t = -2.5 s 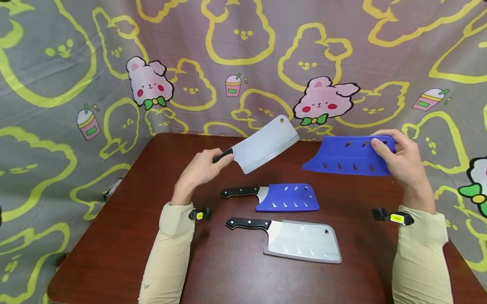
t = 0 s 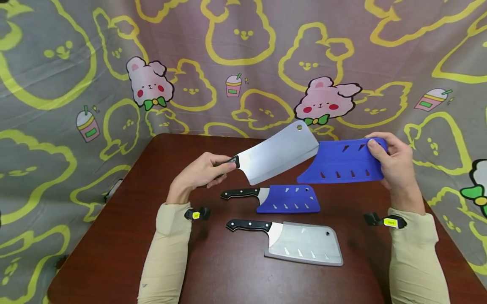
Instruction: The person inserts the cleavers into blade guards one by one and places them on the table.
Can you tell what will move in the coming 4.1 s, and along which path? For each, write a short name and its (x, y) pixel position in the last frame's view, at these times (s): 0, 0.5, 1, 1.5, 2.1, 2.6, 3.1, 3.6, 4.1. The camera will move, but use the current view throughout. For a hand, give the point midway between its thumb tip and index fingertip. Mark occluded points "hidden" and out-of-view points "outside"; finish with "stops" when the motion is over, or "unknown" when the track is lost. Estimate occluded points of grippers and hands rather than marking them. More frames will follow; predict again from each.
steel cleaver with black handle: (266, 158) (268, 170) (272, 187) (274, 181) (284, 184) (279, 183) (284, 185) (290, 184) (307, 180)
blue plastic blade guard: (346, 161) (352, 160) (343, 173) (340, 170) (305, 177) (298, 179) (304, 182) (307, 184) (326, 185)
left hand: (234, 170) (238, 173) (245, 183) (247, 183) (255, 184) (260, 182) (260, 184) (264, 184) (257, 168)
right hand: (368, 141) (374, 139) (364, 143) (354, 144) (317, 152) (311, 155) (311, 163) (316, 170) (338, 171)

